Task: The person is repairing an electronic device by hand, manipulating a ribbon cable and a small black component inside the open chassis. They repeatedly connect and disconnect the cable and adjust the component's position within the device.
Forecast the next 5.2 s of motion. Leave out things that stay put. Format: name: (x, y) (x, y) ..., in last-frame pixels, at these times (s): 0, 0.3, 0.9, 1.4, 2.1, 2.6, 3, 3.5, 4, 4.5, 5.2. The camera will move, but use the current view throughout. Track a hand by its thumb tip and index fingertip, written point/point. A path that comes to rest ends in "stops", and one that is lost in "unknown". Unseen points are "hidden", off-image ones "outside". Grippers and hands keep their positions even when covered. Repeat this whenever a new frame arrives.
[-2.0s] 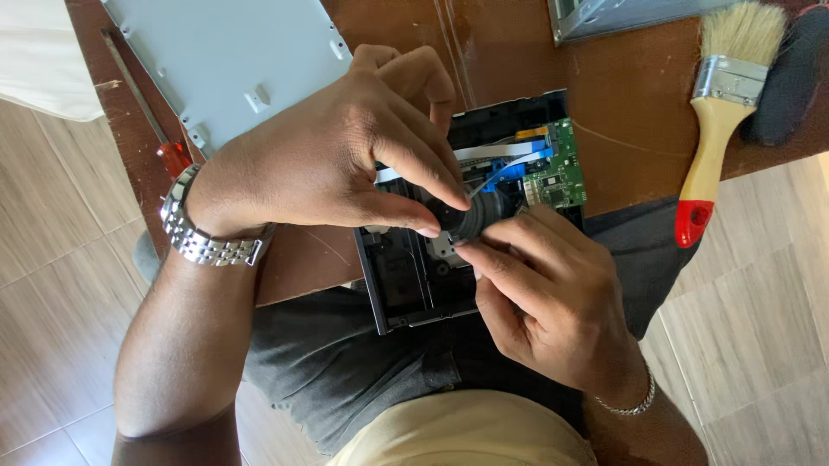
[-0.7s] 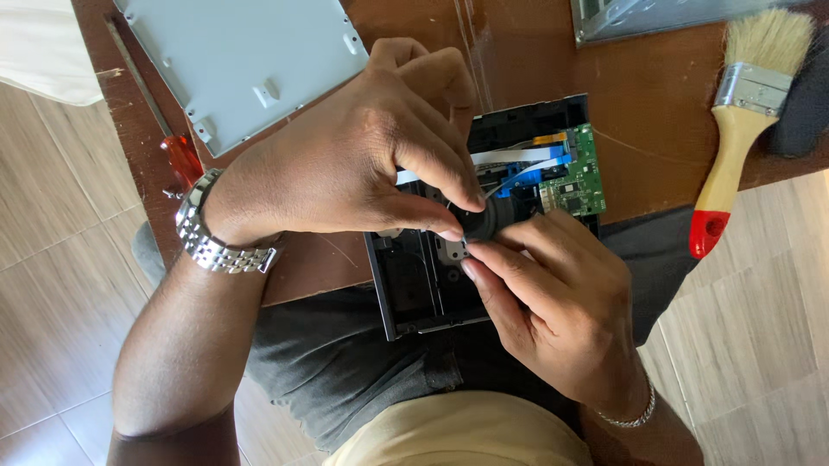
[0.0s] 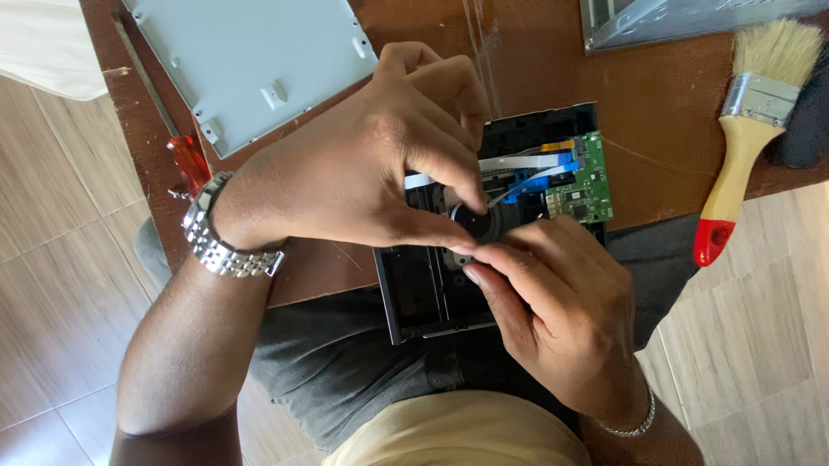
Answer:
black spindle motor with metal bracket and ribbon cable: (474, 221) (474, 228) (466, 227) (460, 235) (457, 235) (459, 231) (473, 211) (469, 220) (483, 257) (478, 255) (482, 268)
left hand: (479, 269)/(472, 226) (462, 240)/(477, 229) (468, 225)/(472, 206) (459, 198)/(473, 185) (457, 196)/(476, 183) (447, 189)/(473, 182) (450, 182)/(460, 178) (470, 160)/(467, 148) (472, 90)/(457, 93) (465, 161)/(455, 158) (473, 165)/(453, 169)
right hand: (471, 259)/(475, 249) (471, 263)/(478, 260) (477, 267)/(478, 263) (471, 269)/(478, 272) (468, 270)/(473, 262) (461, 281)/(483, 259) (453, 279)/(472, 224) (473, 246)/(466, 201) (485, 284)/(492, 239) (485, 283)/(481, 233) (476, 292)/(489, 250)

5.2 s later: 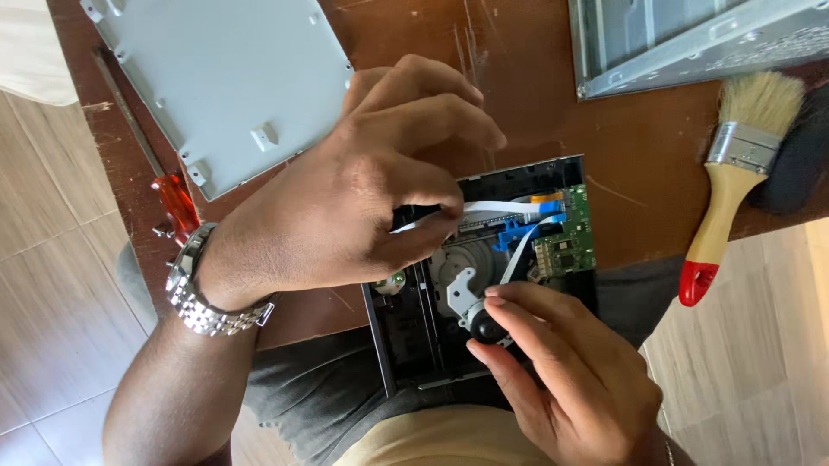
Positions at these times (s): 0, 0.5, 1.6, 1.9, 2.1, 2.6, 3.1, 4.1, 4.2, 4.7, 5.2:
black spindle motor with metal bracket and ribbon cable: (483, 318) (531, 340) (463, 274) (461, 278) (465, 277) stops
left hand: (475, 217)/(456, 223) (453, 216)/(454, 202) (454, 255)/(487, 243) (456, 267)/(473, 257) (460, 298)/(468, 265) (468, 303)/(472, 268) (477, 310)/(479, 274) (471, 314)/(480, 270) (470, 313)/(482, 270) (476, 316)/(476, 270) (481, 314)/(470, 269)
right hand: (477, 341)/(491, 302) (515, 353)/(555, 326) (466, 297)/(471, 257) (453, 299)/(460, 263) (448, 299)/(471, 265) (493, 295)/(490, 273) (513, 320)/(508, 304) (488, 316)/(489, 314) (489, 319)/(491, 317) (486, 318)/(484, 310) (479, 318)/(477, 311)

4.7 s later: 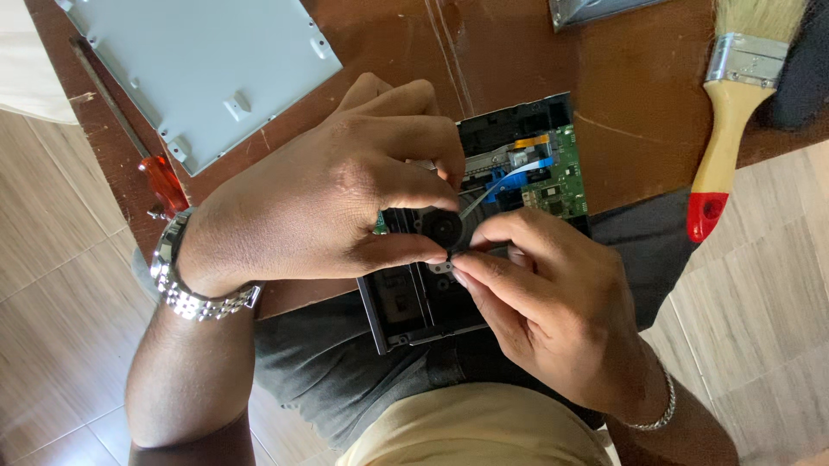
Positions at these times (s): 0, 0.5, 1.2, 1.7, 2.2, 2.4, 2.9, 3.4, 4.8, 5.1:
left hand: (456, 268)/(450, 219) (461, 265)/(443, 218) (447, 241)/(446, 227) (458, 246)/(439, 229) (468, 235)/(437, 215) (470, 230)/(441, 213) (459, 241)/(441, 211) (467, 233)/(451, 203) (443, 187)/(431, 189) (451, 186)/(416, 180)
right hand: (464, 267)/(462, 260) (456, 268)/(455, 260) (457, 264)/(455, 260) (461, 262)/(463, 260) (469, 257)/(470, 254) (471, 256)/(471, 252) (470, 253)/(470, 246) (468, 256)/(468, 247) (479, 287)/(460, 262) (474, 272)/(473, 267)

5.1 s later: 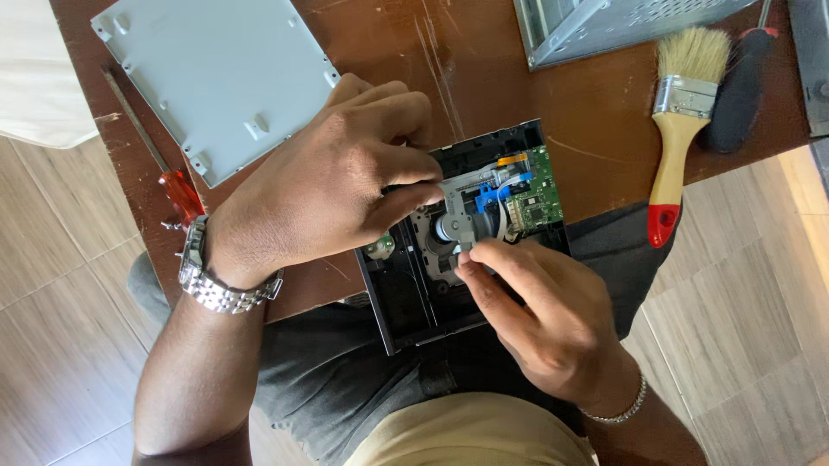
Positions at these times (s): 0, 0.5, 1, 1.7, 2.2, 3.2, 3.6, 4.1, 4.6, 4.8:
black spindle motor with metal bracket and ribbon cable: (456, 224) (453, 231) (440, 239) stops
left hand: (449, 195)/(419, 189) (451, 211)/(422, 206) (448, 204)/(414, 209) (445, 197)/(414, 204) (436, 198)/(424, 205) (437, 185)/(408, 210) (439, 194)/(412, 208) (438, 195)/(418, 206) (439, 204)/(426, 209) (437, 206)/(421, 213)
right hand: (470, 268)/(470, 263) (475, 280)/(468, 272) (479, 287)/(459, 269) (469, 278)/(470, 258) (464, 280)/(472, 258) (480, 272)/(469, 262) (469, 281)/(466, 264) (463, 284)/(463, 258) (485, 264)/(459, 250) (454, 280)/(458, 250)

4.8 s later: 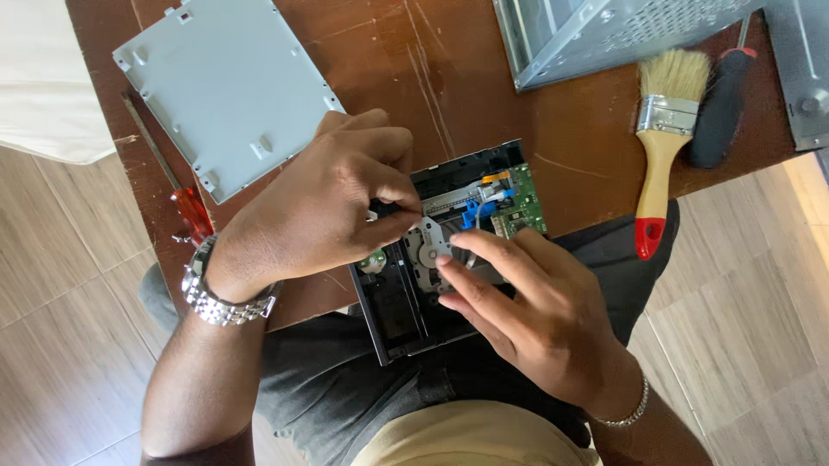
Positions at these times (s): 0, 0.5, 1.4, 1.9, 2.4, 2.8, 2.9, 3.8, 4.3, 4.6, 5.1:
black spindle motor with metal bracket and ribbon cable: (434, 249) (430, 251) (426, 240) (424, 241) (426, 238) (420, 241) (418, 239) (416, 256) stops
left hand: (427, 220)/(412, 227) (425, 214)/(400, 225) (414, 222)/(411, 220) (404, 218)/(405, 221) (404, 239)/(398, 234) (414, 237)/(387, 229) (413, 236)/(373, 230) (410, 239)/(371, 238) (410, 235)/(389, 233) stops
right hand: (442, 290)/(445, 262) (441, 294)/(443, 273) (426, 262)/(436, 241) (423, 262)/(431, 243) (425, 260)/(434, 241) (421, 259)/(425, 241) (423, 261)/(425, 243) (429, 252)/(423, 250) (420, 263)/(420, 249) (428, 268)/(416, 251) (425, 289)/(424, 264)

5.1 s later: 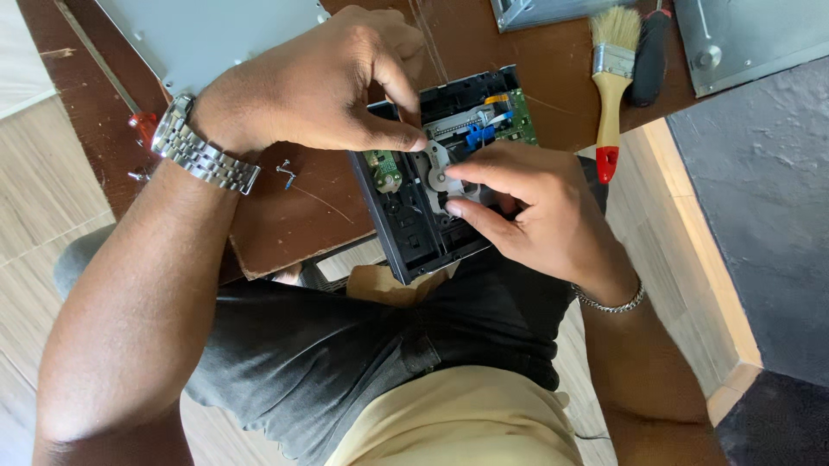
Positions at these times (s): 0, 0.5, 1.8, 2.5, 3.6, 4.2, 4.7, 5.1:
black spindle motor with metal bracket and ribbon cable: (439, 173) (440, 173) (446, 175) (445, 173) (446, 168) (448, 166) (454, 161) (451, 154)
left hand: (430, 147)/(411, 145) (430, 147)/(410, 146) (442, 156)/(409, 142) (443, 151)/(408, 141) (444, 137)/(413, 132) (443, 132)/(430, 133) (451, 135)/(439, 134) (452, 139)/(448, 124)
right hand: (450, 200)/(449, 174) (450, 200)/(447, 171) (467, 200)/(469, 197) (469, 187)/(479, 203) (468, 179)/(464, 139) (437, 179)/(474, 170) (492, 147)/(433, 151) (453, 176)/(428, 167)

